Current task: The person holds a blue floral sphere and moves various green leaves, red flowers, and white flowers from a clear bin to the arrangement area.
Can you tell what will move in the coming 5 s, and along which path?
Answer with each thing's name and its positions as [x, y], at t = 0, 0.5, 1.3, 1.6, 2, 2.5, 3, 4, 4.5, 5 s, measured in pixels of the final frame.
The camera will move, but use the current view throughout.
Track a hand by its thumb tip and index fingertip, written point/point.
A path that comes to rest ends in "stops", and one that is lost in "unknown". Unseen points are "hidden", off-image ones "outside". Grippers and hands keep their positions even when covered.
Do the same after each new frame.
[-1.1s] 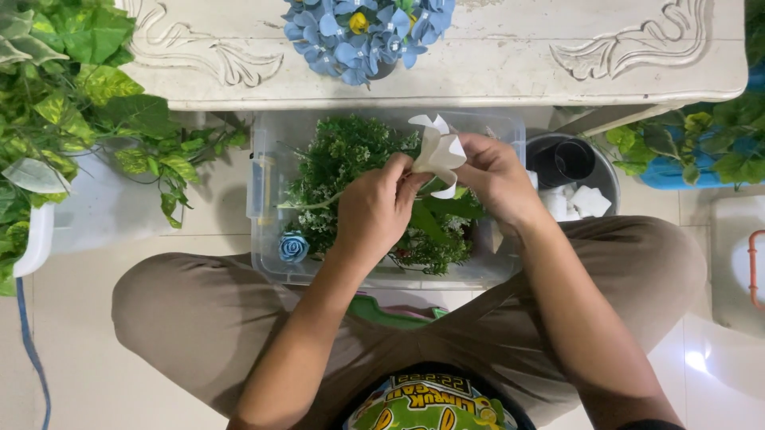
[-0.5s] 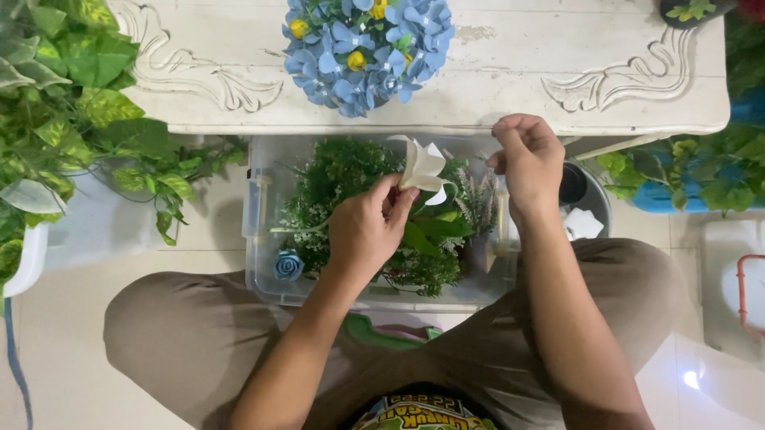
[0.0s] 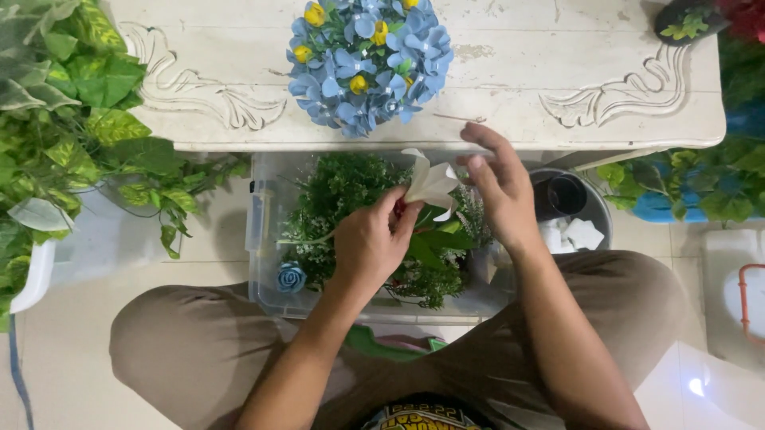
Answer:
white lily blossom: [430, 183] [470, 170] [458, 160] [458, 161] [453, 167] [457, 163] [511, 133] [461, 164] [473, 160] [469, 165]
green lily stem with leaves and bud: [400, 217] [412, 207] [412, 196] [414, 196] [411, 197] [414, 195] [402, 188] [414, 184] [397, 184] [391, 185]
left hand: [418, 204]/[408, 197] [391, 190]/[412, 187] [416, 208]/[415, 212] [415, 205]/[416, 208] [413, 206]/[414, 209] [417, 203]/[419, 205] [380, 182]/[383, 165] [433, 202]/[433, 189] [432, 200]/[435, 194] [425, 201]/[429, 194]
right hand: [473, 155]/[471, 128] [457, 186]/[466, 186] [448, 182]/[442, 187] [446, 182]/[439, 184] [438, 190]/[440, 182] [445, 185]/[446, 180] [500, 150]/[490, 151] [445, 189]/[445, 176] [472, 179]/[477, 184] [450, 185]/[461, 182]

